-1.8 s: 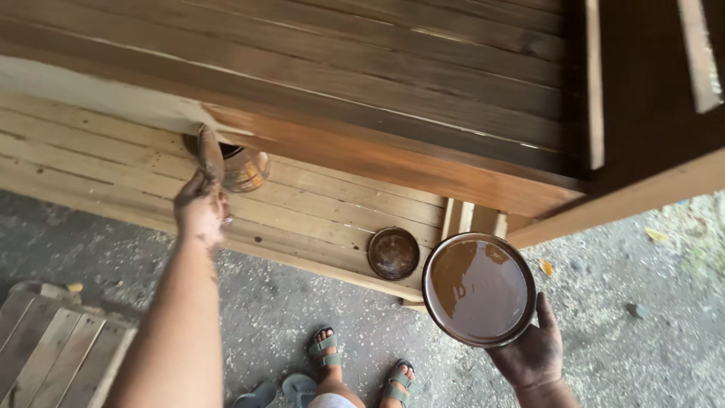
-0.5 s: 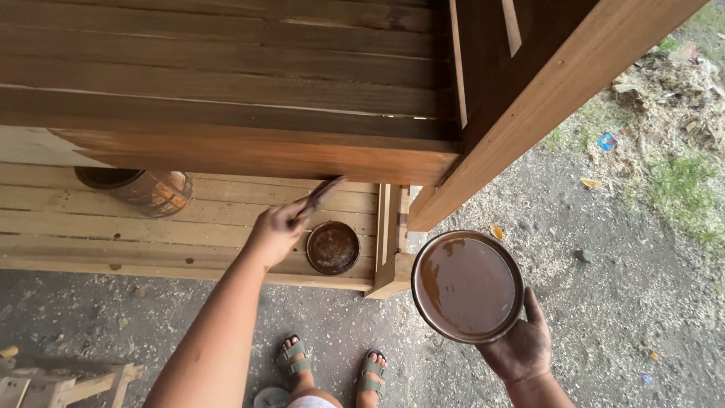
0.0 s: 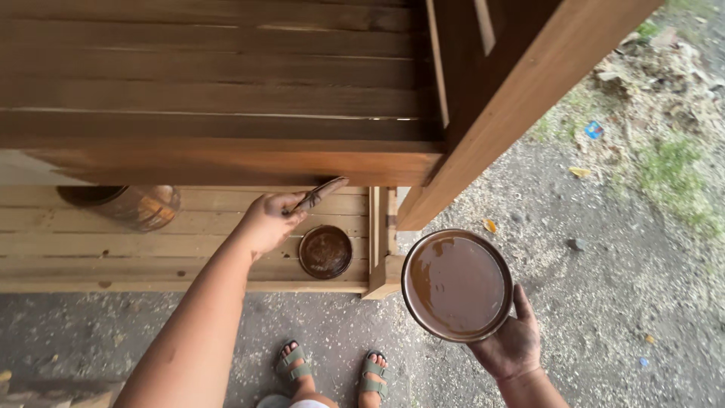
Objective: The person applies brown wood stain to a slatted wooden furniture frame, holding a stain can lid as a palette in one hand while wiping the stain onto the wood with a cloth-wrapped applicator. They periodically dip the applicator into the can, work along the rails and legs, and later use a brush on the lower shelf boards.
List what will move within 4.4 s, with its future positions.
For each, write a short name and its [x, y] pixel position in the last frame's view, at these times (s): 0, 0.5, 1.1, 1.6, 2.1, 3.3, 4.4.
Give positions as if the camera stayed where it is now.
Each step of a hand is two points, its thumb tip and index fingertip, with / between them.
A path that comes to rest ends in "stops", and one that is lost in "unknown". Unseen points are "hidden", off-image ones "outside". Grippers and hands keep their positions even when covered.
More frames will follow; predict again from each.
cloth-wrapped brush with orange handle: [316, 196] [331, 187] [401, 189] [249, 192] [339, 184] outside [264, 257]
round can lid filled with brown stain: [457, 284] [447, 284] [465, 291] [450, 279] [452, 285] [313, 265] [310, 255]
left hand: [307, 214]/[313, 199] [324, 205]/[329, 199] [399, 205]/[403, 194] [238, 222]/[242, 200] [327, 204]/[333, 198] outside [244, 305]/[257, 275]
right hand: [516, 288]/[481, 271] [506, 287]/[471, 272] [525, 296]/[493, 278] [508, 281]/[476, 266] [508, 291]/[478, 273] [360, 248]/[335, 247] [357, 231]/[325, 233]

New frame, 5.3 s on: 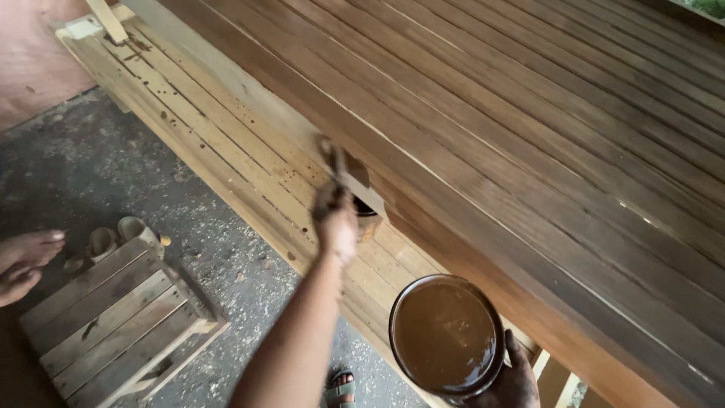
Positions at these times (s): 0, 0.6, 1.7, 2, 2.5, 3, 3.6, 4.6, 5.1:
cloth-wrapped brush with orange handle: [338, 172] [350, 177] [289, 168] [395, 240] [322, 193] [390, 243] [320, 170] [292, 182] [495, 317]
round can lid filled with brown stain: [446, 335] [453, 351] [463, 373] [467, 382] [467, 379] [476, 383] [499, 392] outside outside
left hand: [343, 181]/[352, 182] [359, 197]/[359, 178] [291, 184]/[298, 183] [394, 274]/[395, 251] [307, 208]/[317, 193] [399, 257]/[395, 246] [325, 184]/[326, 168] [299, 206]/[291, 191] [502, 344]/[498, 339]
right hand: [509, 326]/[460, 311] [515, 342]/[481, 329] [524, 372]/[480, 356] [526, 382]/[483, 362] [524, 378]/[491, 365] [537, 393]/[506, 377] outside/[530, 392] outside outside

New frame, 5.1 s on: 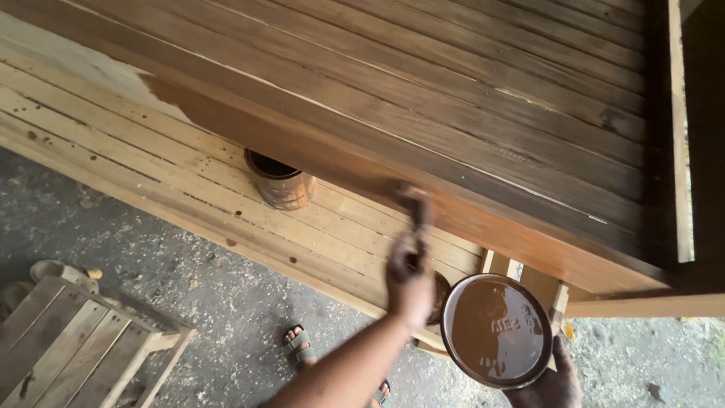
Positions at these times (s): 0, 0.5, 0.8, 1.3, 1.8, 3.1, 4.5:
cloth-wrapped brush with orange handle: [418, 220] [340, 184] [254, 160] [428, 278] [390, 240] [154, 71] [113, 107]
round can lid filled with brown stain: [496, 331] [483, 327] [448, 304] [417, 267] [433, 234] [264, 87] [191, 162]
left hand: [428, 240]/[426, 239] [323, 209]/[325, 193] [242, 195]/[236, 171] [399, 302]/[416, 278] [340, 261]/[369, 196] [86, 43]/[162, 71] [74, 109]/[113, 99]
right hand: [558, 338]/[526, 318] [545, 334]/[518, 315] [508, 305]/[470, 294] [482, 262]/[438, 252] [505, 233]/[460, 214] [323, 64]/[305, 59] [246, 150]/[220, 149]

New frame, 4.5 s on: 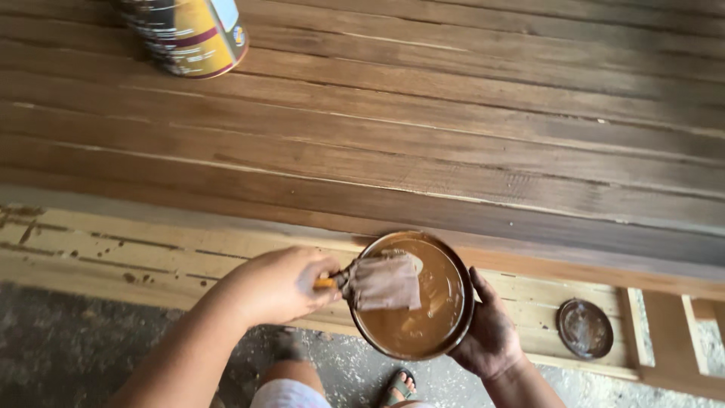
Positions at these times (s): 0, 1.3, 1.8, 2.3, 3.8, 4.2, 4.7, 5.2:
cloth-wrapped brush with orange handle: [362, 281] [332, 299] [305, 288] [273, 224] [346, 252] [405, 267] [322, 229] [510, 269]
round can lid filled with brown stain: [410, 296] [365, 309] [354, 311] [360, 310] [380, 324] [392, 331] [389, 330] [400, 340]
left hand: [342, 303]/[343, 266] [305, 315]/[315, 288] [279, 313]/[289, 283] [255, 244]/[255, 218] [353, 270]/[371, 284] [403, 301]/[401, 283] [301, 250]/[308, 236] [477, 272]/[481, 273]
right hand: [474, 271]/[434, 274] [412, 310]/[389, 298] [407, 318]/[382, 301] [411, 315]/[387, 297] [424, 324]/[399, 309] [441, 340]/[415, 321] [442, 342]/[417, 325] [451, 353]/[425, 334]

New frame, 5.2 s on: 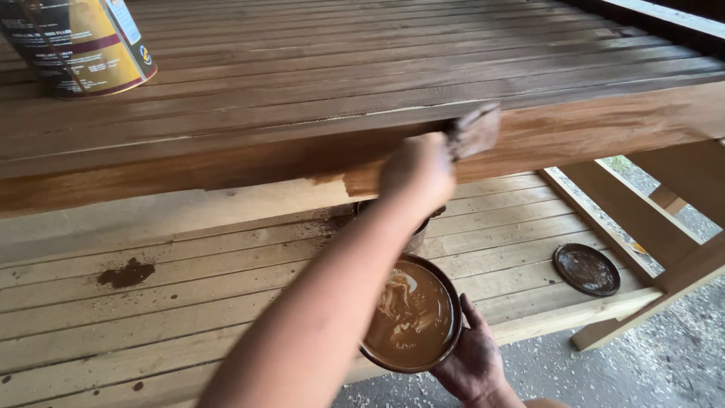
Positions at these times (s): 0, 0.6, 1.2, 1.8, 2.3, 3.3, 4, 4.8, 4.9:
cloth-wrapped brush with orange handle: [464, 136] outside [289, 199] [262, 202] [295, 272] [366, 296] [192, 220] [265, 196] [187, 209]
round can lid filled with brown stain: [404, 313] [372, 307] [388, 308] [396, 309] [367, 310] [370, 298] [340, 269] [382, 278] [376, 279]
left hand: [438, 158]/[444, 161] [7, 304]/outside [310, 217]/[311, 227] [246, 249]/[242, 230] [255, 308]/[273, 285] [336, 340]/[354, 302] [147, 252]/[179, 233] [241, 225]/[258, 207] [138, 253]/[177, 226]
right hand: [464, 297]/[428, 291] [432, 292]/[396, 289] [441, 293]/[410, 290] [454, 294]/[419, 290] [422, 296]/[382, 293] [427, 293]/[386, 285] [398, 262]/[359, 252] [437, 279]/[402, 266] [432, 281]/[397, 268]

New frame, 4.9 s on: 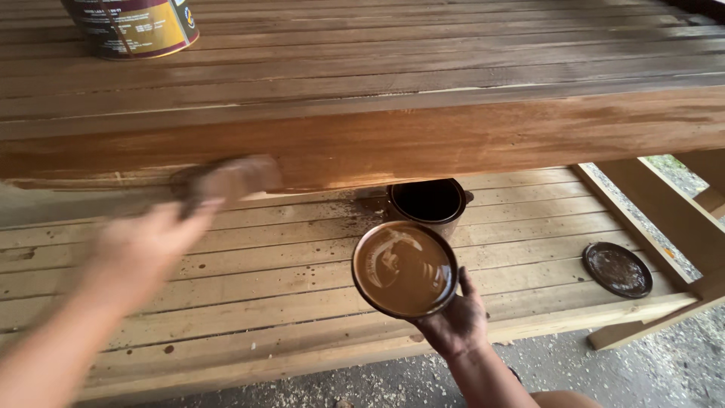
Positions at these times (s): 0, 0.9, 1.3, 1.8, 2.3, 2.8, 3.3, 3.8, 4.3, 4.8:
cloth-wrapped brush with orange handle: [221, 185] [489, 169] [300, 190] [237, 203] [486, 172] [375, 179] [165, 207] [384, 176] [317, 173] [385, 166]
round can lid filled with brown stain: [404, 269] [450, 282] [427, 281] [417, 272] [456, 289] [438, 280] [397, 274] [405, 273] [395, 269] [388, 271]
left hand: [173, 227]/[211, 202] [458, 193]/[468, 180] [254, 214]/[288, 203] [191, 236]/[226, 215] [464, 196]/[461, 189] [337, 206]/[361, 190] [111, 249]/[154, 217] [350, 198]/[371, 182] [300, 195]/[308, 184] [361, 191]/[374, 175]
right hand: [463, 275]/[426, 259] [511, 289]/[471, 270] [487, 285]/[447, 268] [476, 274]/[437, 260] [514, 294]/[475, 277] [496, 289]/[460, 272] [455, 272]/[418, 261] [461, 271]/[424, 259] [449, 267]/[414, 256] [444, 267]/[410, 258]

